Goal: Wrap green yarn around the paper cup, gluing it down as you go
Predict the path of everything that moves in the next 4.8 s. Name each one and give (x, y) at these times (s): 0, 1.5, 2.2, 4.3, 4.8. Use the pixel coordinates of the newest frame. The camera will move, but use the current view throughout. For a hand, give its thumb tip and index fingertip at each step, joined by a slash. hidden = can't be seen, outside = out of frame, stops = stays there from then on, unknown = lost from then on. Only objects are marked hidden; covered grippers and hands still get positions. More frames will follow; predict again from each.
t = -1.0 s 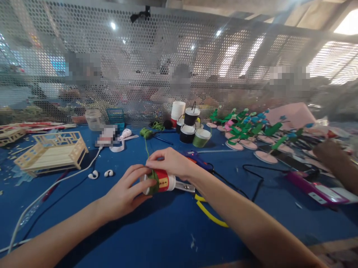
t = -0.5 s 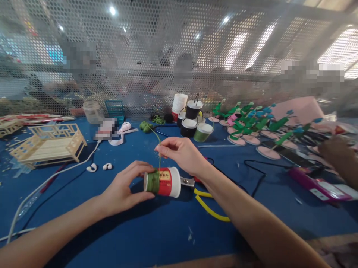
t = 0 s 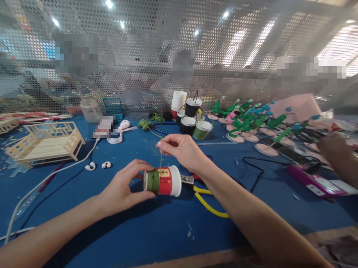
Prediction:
left hand: (154, 193)/(155, 172) (150, 191)/(159, 185) (153, 195)/(159, 172) (151, 202)/(157, 177) (151, 203)/(157, 177)
right hand: (157, 145)/(159, 149) (153, 159)/(158, 165) (149, 161)/(152, 166) unknown

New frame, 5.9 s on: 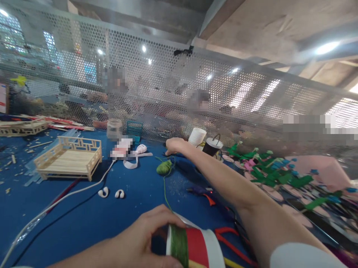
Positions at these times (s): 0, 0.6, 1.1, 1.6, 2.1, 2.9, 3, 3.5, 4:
red and white paper cup: (194, 249) (194, 248) (187, 230) (201, 259) (204, 267) outside outside (196, 231) (195, 230)
green yarn ball: (164, 167) (168, 161) (158, 142) stops
left hand: outside/(190, 233) outside/(191, 234) (178, 246)/(181, 214) outside/(199, 251) outside/(200, 258) outside/(210, 255) outside/(209, 254) (180, 242)/(190, 219) (180, 241)/(188, 217)
right hand: (158, 145)/(158, 144) (159, 157)/(164, 159) (172, 158)/(174, 175) (192, 219)/(185, 227) (192, 226)/(192, 233) (192, 232)/(195, 236) (191, 231)/(193, 236) (218, 192)/(218, 194) (217, 197)/(218, 204)

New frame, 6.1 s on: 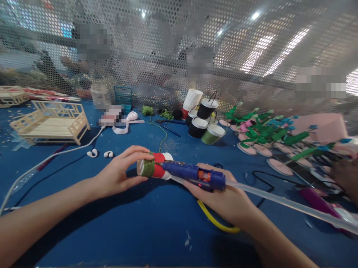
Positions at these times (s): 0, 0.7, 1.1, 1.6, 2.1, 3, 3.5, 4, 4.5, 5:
blue hot glue gun: (195, 175) (196, 176) (195, 169) (196, 170) (195, 176) (195, 173) (193, 169) (194, 175) (194, 176) (207, 142)
left hand: (146, 174)/(154, 158) (144, 173)/(153, 160) (143, 175)/(154, 166) (143, 174)/(153, 166) (146, 177)/(151, 157) (144, 177)/(152, 161) (145, 178)/(154, 170) (144, 176)/(150, 159) (147, 175)/(148, 155) (146, 177)/(149, 158)
right hand: (185, 179)/(191, 185) (187, 179)/(194, 188) (186, 175)/(189, 182) (187, 176)/(187, 183) (187, 182)/(193, 189) (187, 178)/(191, 186) (185, 175)/(188, 182) (185, 181)/(190, 187) (185, 181)/(190, 185) (199, 151)/(199, 156)

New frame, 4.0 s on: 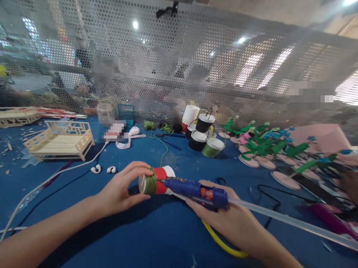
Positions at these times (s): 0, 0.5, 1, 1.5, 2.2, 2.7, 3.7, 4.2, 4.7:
red and white paper cup: (157, 181) (156, 180) (158, 182) (163, 189) (171, 205) (171, 209) (176, 216) (175, 210) (169, 204)
blue hot glue gun: (196, 192) (197, 193) (207, 158) (199, 163) (210, 172) stops
left hand: (148, 192)/(153, 175) (150, 191)/(151, 171) (149, 193)/(153, 174) (150, 199)/(158, 188) (150, 206)/(167, 206) (159, 221)/(165, 193) (154, 217)/(168, 212) (151, 209)/(166, 211) (163, 214)/(162, 189)
right hand: (189, 198)/(195, 204) (188, 197)/(193, 202) (200, 167)/(202, 171) (198, 164)/(200, 171) (161, 177)/(161, 183) (175, 159)/(178, 167) (163, 177)/(170, 186) (164, 175)/(171, 184) (164, 176)/(165, 180)

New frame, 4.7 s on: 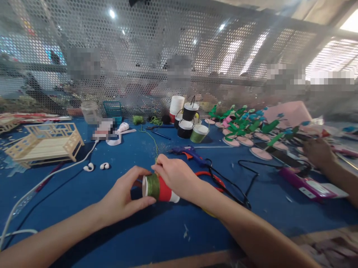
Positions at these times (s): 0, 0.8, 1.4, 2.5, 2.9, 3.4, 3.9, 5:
red and white paper cup: (161, 188) (163, 191) (162, 188) (154, 174) (152, 175) stops
blue hot glue gun: (190, 153) (190, 153) hidden (187, 153) (183, 159) (184, 161) (184, 163) (186, 165)
left hand: (155, 197)/(153, 177) (153, 203)/(156, 181) (149, 200)/(156, 179) (141, 183)/(148, 170) (140, 180)/(148, 169) stops
right hand: (154, 165)/(156, 169) (152, 166)/(159, 171) (169, 141)/(174, 149) (181, 164)/(182, 168) (179, 170)/(183, 173) (179, 170)/(180, 172) (180, 171)/(182, 175) (180, 174)/(180, 175)

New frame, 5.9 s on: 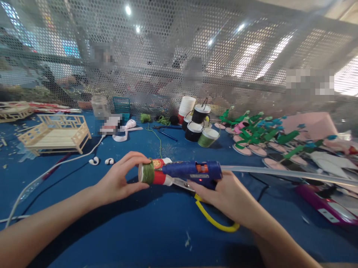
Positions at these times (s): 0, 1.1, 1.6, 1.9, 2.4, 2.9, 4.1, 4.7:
red and white paper cup: (156, 172) (159, 178) (158, 176) (156, 171) (156, 171) (158, 174) (166, 192) (168, 191)
blue hot glue gun: (196, 170) (195, 167) (195, 167) (195, 169) (199, 158) (192, 151) (201, 161) (201, 161)
left hand: (147, 182)/(151, 163) (146, 183)/(154, 172) (147, 183)/(154, 169) (148, 182)/(150, 163) (147, 181)/(149, 162) (146, 182)/(153, 169) (149, 193)/(162, 191) (146, 191)/(166, 195)
right hand: (187, 179)/(183, 178) (187, 176)/(188, 177) (188, 175)/(189, 178) (188, 178)/(187, 180) (190, 169)/(194, 172) (191, 154)/(200, 162) (158, 167)/(158, 173) (159, 164)/(157, 179)

